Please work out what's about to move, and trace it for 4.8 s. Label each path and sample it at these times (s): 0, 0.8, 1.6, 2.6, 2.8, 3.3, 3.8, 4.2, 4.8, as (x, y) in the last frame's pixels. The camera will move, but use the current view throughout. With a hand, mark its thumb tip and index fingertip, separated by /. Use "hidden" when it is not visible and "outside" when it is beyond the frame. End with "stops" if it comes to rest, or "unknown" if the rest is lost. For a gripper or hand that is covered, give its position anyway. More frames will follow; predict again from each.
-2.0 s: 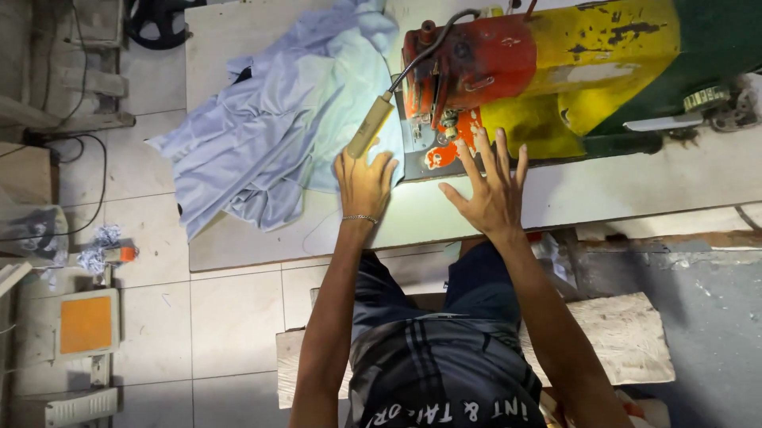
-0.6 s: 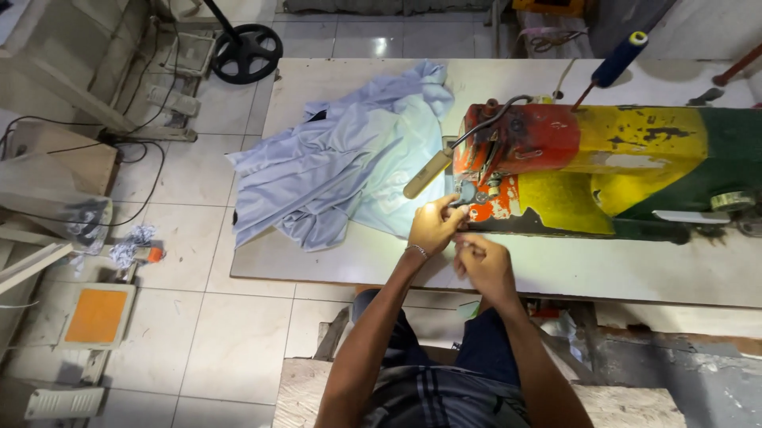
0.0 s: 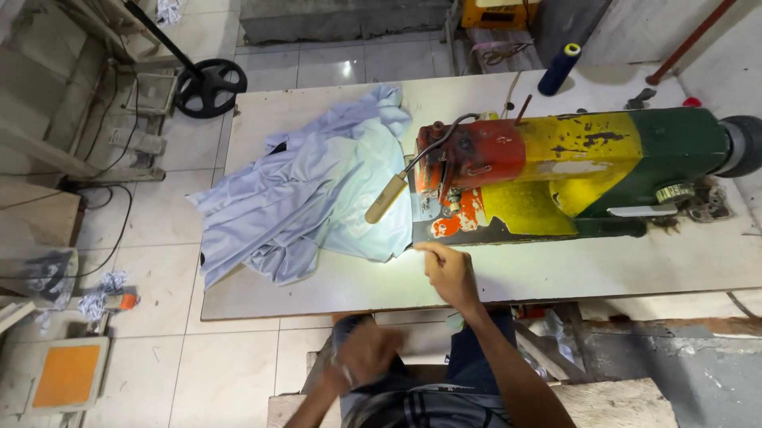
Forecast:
left hand: (398, 347)/(395, 348) (419, 258)/(432, 247) (433, 231)/(438, 227) (433, 253)/(441, 246) (437, 237)/(449, 223) (419, 232)/(422, 229) (422, 229)/(424, 222) (425, 229)/(425, 225) (415, 223)/(418, 219)
right hand: (431, 255)/(416, 250) (428, 250)/(427, 244) (450, 236)/(439, 236) (433, 227)/(430, 219) (439, 243)/(435, 235) (429, 204)/(434, 205) (462, 222)/(464, 219) (435, 236)/(431, 234) (429, 221)/(426, 220)

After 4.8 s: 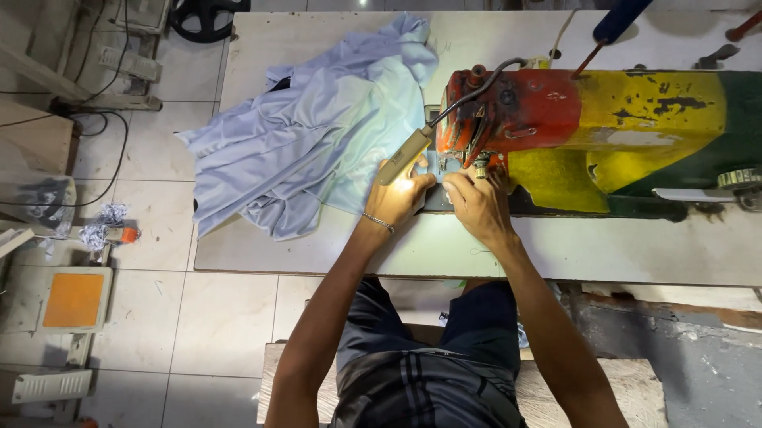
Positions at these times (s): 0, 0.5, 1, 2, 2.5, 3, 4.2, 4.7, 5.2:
left hand: (430, 184)/(434, 180) (438, 168)/(440, 166) stops
right hand: (446, 183)/(443, 183) (477, 165)/(485, 162) (478, 168)/(486, 161) (477, 205)/(484, 181) stops

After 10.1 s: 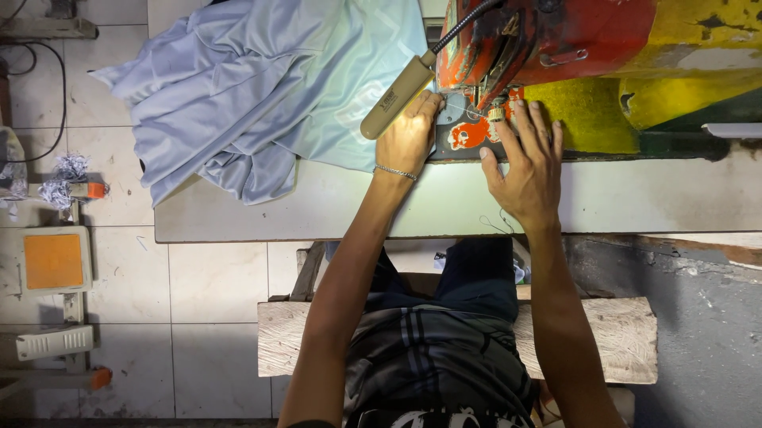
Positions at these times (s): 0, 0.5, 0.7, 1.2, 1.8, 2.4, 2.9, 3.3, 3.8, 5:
black thread snips: hidden hidden hidden hidden outside outside outside outside outside (493, 162)
left hand: (442, 101)/(439, 97) (439, 101)/(438, 97) (441, 100)/(439, 97) (442, 113)/(437, 111) (171, 247)/(116, 236) outside outside outside outside (430, 121)/(406, 111)
right hand: (484, 151)/(496, 121) (485, 151)/(496, 122) (485, 150)/(495, 122) (483, 151)/(495, 119) (363, 181)/(353, 167) outside outside outside outside (482, 160)/(487, 145)

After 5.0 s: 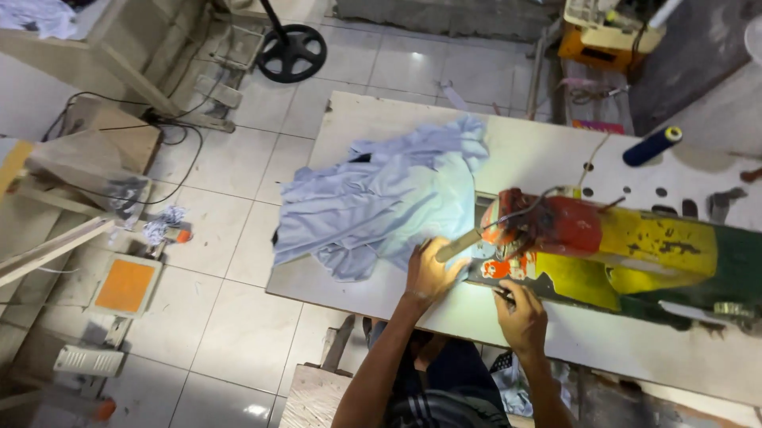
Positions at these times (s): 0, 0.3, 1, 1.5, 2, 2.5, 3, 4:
black thread snips: (504, 295) (520, 287) (499, 277) (521, 295) (501, 285) (545, 278) (552, 280) (552, 280)
left hand: (466, 259)/(451, 249) (473, 263)/(471, 262) (457, 264)/(457, 247) (481, 275)/(478, 272) (477, 270)/(474, 272) (469, 253)/(467, 255) (476, 251)/(470, 251) (477, 247)/(477, 243)
right hand: (496, 291)/(501, 282) (505, 279)/(513, 275) (485, 269)/(490, 265) (503, 281)/(504, 278) (489, 283)/(496, 279) (540, 285)/(547, 274) (738, 365)/(738, 381) (488, 280)/(501, 263)

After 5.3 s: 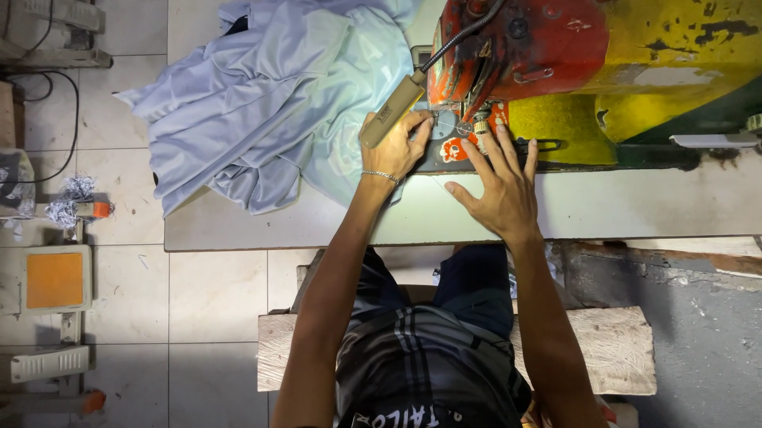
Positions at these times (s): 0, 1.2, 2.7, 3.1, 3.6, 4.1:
right hand: (446, 185)/(464, 143) (446, 185)/(464, 143) (449, 183)/(469, 162) stops

